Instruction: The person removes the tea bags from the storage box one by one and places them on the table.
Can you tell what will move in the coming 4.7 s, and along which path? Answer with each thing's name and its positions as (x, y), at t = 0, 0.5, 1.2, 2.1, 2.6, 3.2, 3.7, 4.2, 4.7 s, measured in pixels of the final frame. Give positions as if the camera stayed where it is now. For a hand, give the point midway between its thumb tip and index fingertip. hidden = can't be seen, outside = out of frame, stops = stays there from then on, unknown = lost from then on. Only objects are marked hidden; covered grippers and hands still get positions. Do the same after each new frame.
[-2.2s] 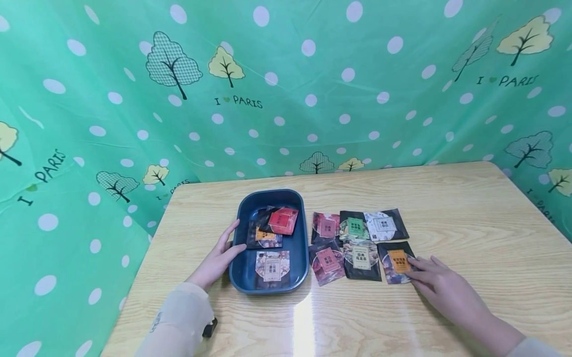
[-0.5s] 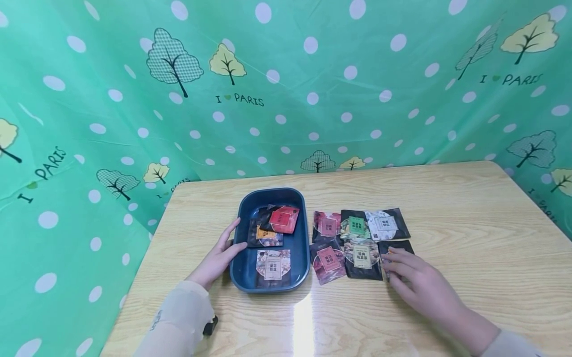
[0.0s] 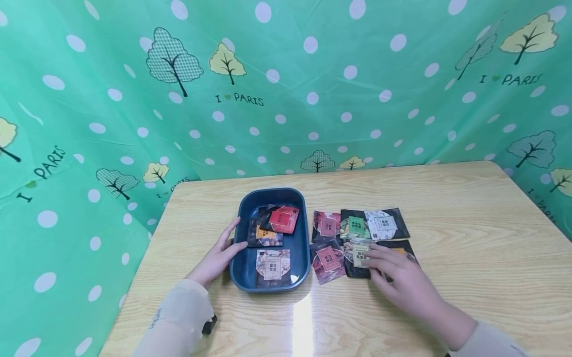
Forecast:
right hand: (365, 269) (340, 266) (297, 263) (272, 266) (270, 268) (272, 267) (273, 262) stops

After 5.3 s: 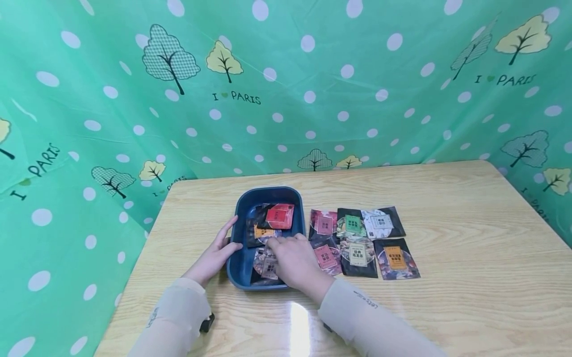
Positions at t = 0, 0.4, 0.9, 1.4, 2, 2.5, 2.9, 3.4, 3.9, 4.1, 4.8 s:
pale pink and black tea bag: (265, 266) (262, 264) (258, 261) (256, 251) (276, 242) (301, 234) (316, 238) (329, 243) (339, 262) (338, 273) (330, 293)
right hand: (268, 256) (265, 259) (262, 258) (265, 253) (286, 245) (313, 240) (327, 244) (340, 251) (351, 271) (350, 282) (343, 301)

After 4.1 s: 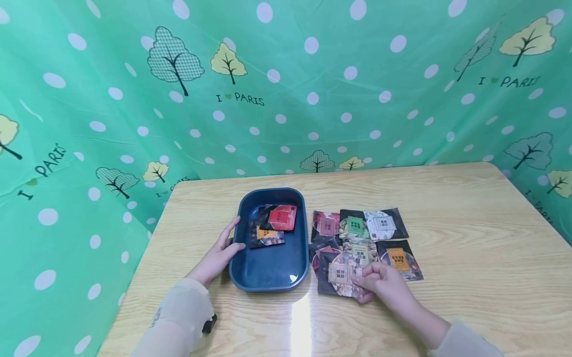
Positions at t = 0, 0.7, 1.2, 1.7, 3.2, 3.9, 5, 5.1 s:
pale pink and black tea bag: (341, 275) (333, 294) (334, 296) (333, 296) (326, 298) stops
right hand: (353, 284) (345, 302) (344, 305) (346, 306) (321, 252) (291, 238) (281, 233) (281, 232)

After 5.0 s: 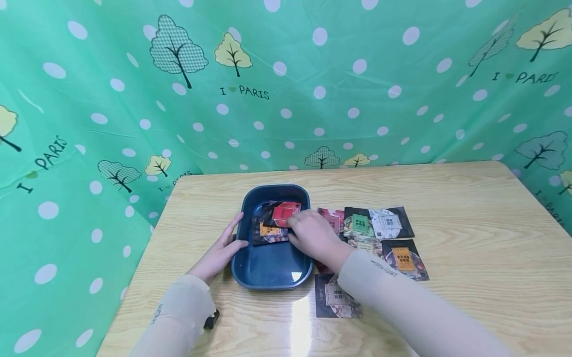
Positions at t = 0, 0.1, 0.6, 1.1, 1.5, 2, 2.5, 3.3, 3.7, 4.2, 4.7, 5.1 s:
right hand: (285, 231) (285, 230) (284, 224) (282, 223) (282, 232) (278, 233) (279, 232) (282, 227) (284, 226) (278, 224) (277, 218) (277, 216)

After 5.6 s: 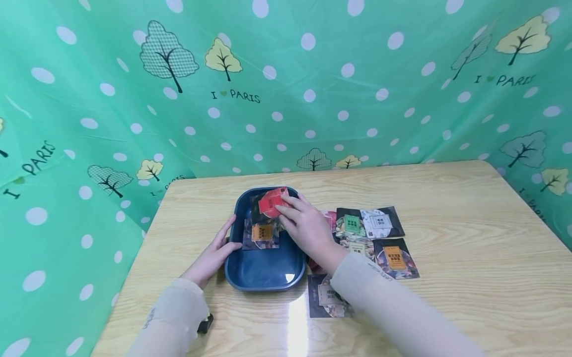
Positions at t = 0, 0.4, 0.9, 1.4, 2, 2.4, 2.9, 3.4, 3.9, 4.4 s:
red and black tea bag: (269, 205) (281, 206) (319, 218) (348, 243) (367, 271) (370, 281) (368, 291) (367, 297) stops
right hand: (274, 214) (287, 215) (327, 230) (357, 256) (378, 287) (380, 297) (378, 311) (376, 317) stops

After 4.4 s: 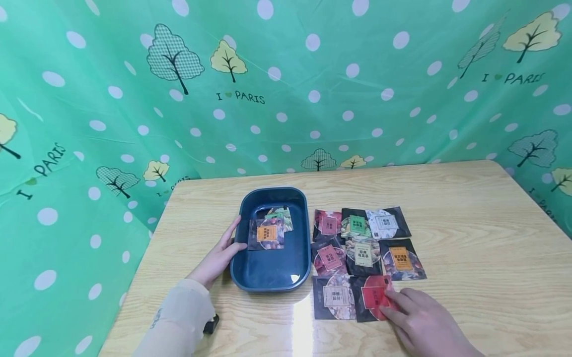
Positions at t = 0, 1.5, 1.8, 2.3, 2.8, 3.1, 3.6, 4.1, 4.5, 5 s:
red and black tea bag: (374, 298) (385, 280) stops
right hand: (380, 320) (303, 271) (288, 263) (276, 252) (273, 239) (271, 234) (265, 238) (269, 245) stops

